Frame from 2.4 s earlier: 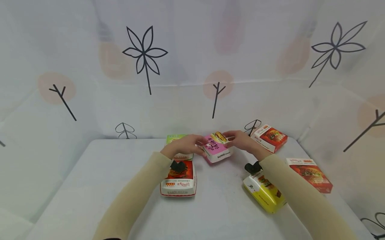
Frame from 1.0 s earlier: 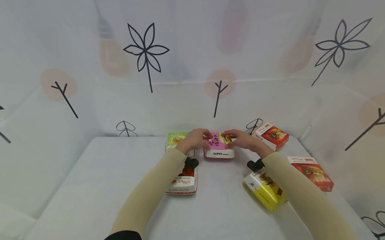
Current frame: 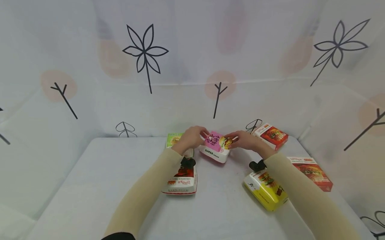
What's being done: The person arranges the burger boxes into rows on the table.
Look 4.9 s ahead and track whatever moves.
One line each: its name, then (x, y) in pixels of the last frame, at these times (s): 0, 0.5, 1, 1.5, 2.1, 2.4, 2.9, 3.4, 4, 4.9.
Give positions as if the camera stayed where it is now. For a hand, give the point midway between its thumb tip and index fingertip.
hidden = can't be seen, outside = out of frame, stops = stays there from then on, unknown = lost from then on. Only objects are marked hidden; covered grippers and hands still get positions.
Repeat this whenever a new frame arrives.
yellow burger box: (266, 189) (266, 189) (266, 189) (266, 189) (266, 189) (266, 189) (266, 189) (270, 187) (264, 185) (248, 181)
left hand: (213, 140) (217, 143) (217, 143) (217, 145) stops
right hand: (232, 142) (232, 142) (231, 143) (230, 144) (231, 144) (239, 143) (265, 156) (272, 169) (269, 171) (255, 168)

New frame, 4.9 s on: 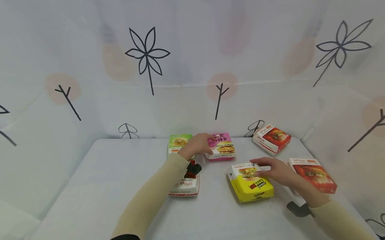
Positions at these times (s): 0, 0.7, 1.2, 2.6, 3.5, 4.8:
yellow burger box: (250, 182) (236, 181) (232, 180) (230, 180) stops
left hand: (220, 148) (220, 148) (220, 147) (222, 173) (224, 177) (225, 175)
right hand: (257, 169) (245, 169) (241, 169) stops

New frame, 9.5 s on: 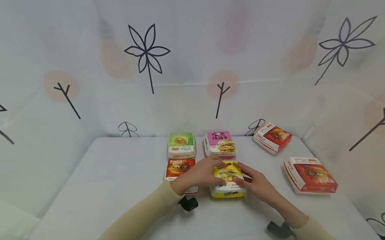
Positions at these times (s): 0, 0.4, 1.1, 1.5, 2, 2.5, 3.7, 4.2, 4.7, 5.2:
red and white burger box: (273, 138) (273, 138) (273, 138) (273, 138) (273, 138) (272, 138) (262, 145) (259, 146) stops
left hand: (232, 176) (231, 177) (232, 178) (232, 178) (232, 178) (231, 179) (231, 179) (234, 167) (260, 144) (261, 143)
right hand: (239, 171) (239, 171) (242, 170) (262, 155) (286, 135) (289, 126) (276, 139) (273, 140) (272, 139) (271, 138)

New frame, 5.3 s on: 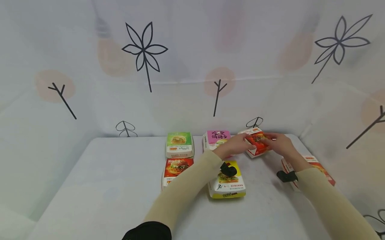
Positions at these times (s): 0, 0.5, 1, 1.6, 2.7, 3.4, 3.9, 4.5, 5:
right hand: (270, 137) (271, 138) (268, 136) (268, 139) (272, 141) (267, 143) (268, 143) (270, 145) (271, 146)

